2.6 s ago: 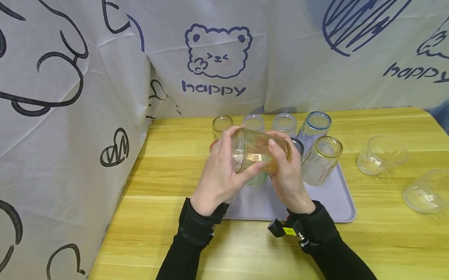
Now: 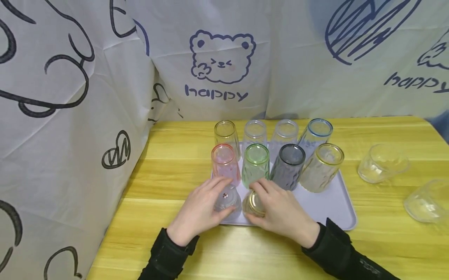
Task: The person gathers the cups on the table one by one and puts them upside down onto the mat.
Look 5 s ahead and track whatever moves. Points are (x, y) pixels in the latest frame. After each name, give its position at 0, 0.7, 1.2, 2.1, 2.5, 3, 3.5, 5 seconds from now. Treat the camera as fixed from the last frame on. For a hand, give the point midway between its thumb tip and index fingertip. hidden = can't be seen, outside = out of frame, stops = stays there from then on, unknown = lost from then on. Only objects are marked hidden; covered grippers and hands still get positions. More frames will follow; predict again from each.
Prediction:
short amber glass: (256, 204) (259, 200) (260, 201) (260, 202) (261, 203) (270, 211) stops
right hand: (246, 198) (247, 195) (255, 198) (256, 197) (256, 197) (258, 194) (277, 181) (390, 146)

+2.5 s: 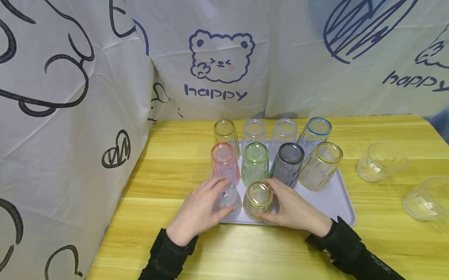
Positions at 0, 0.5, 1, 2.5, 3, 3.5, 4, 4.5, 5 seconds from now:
short amber glass: (259, 199) (268, 207) stops
clear glass tumbler: (381, 162) (381, 162) (381, 162) (381, 162) (381, 162) (382, 161) (382, 161) (389, 148) (393, 136)
left hand: (232, 191) (232, 188) (241, 175) (325, 151) (332, 155) (331, 160) (330, 160) (321, 152) (301, 140)
right hand: (255, 196) (258, 192) (276, 179) (389, 145) (381, 149) (371, 155) (365, 154) (373, 144) (373, 132)

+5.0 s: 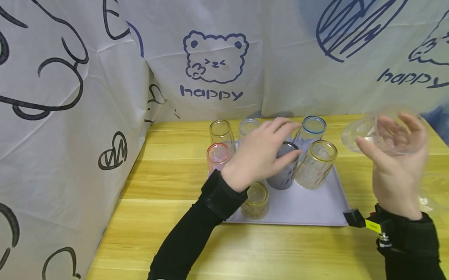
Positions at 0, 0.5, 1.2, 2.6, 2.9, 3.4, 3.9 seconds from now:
clear glass tumbler: (382, 134) (332, 136) (295, 141) (284, 145) (283, 150) (277, 148) (277, 148)
left hand: (294, 139) (277, 137) (272, 149) (271, 151) (271, 153) (273, 145) (273, 146)
right hand: (366, 130) (326, 132) (293, 136) (292, 134) (288, 139) (283, 140) (284, 138)

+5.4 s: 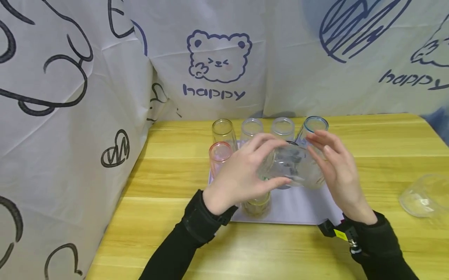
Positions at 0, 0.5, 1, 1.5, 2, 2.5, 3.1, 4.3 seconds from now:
clear glass tumbler: (293, 166) (298, 187) (296, 196) (293, 200) (290, 202) stops
left hand: (284, 162) (300, 187) (303, 195) (301, 196) (296, 199) (297, 199) (283, 188) (247, 190)
right hand: (312, 140) (319, 160) (316, 176) (312, 181) (313, 181) (313, 181) (302, 187) (284, 194)

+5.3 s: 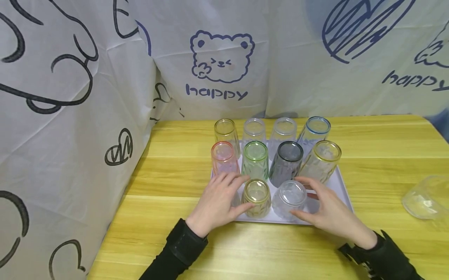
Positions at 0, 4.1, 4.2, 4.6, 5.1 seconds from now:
clear glass tumbler: (427, 198) hidden (411, 190) (406, 187) (395, 172)
left hand: (250, 189) (352, 169) (352, 169) (348, 168) (335, 160)

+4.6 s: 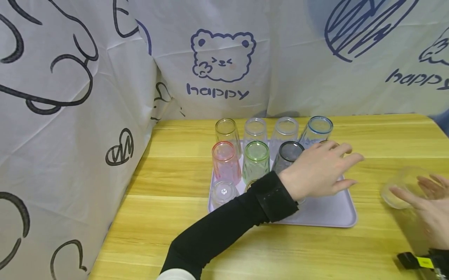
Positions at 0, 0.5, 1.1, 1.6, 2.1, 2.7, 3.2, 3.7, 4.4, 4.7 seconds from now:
clear glass tumbler: (410, 187) (399, 172) (387, 148) (344, 138) (320, 144) (312, 151) (309, 152) (303, 151) (299, 151) (297, 152)
left hand: (351, 168) (338, 160) (311, 145) (295, 142) (297, 149) (302, 154) (304, 156) (301, 153) (294, 152) (291, 151)
right hand: (406, 176) (392, 165) (382, 144) (349, 132) (325, 135) (314, 140) (312, 144) (307, 142) (315, 139) (310, 148)

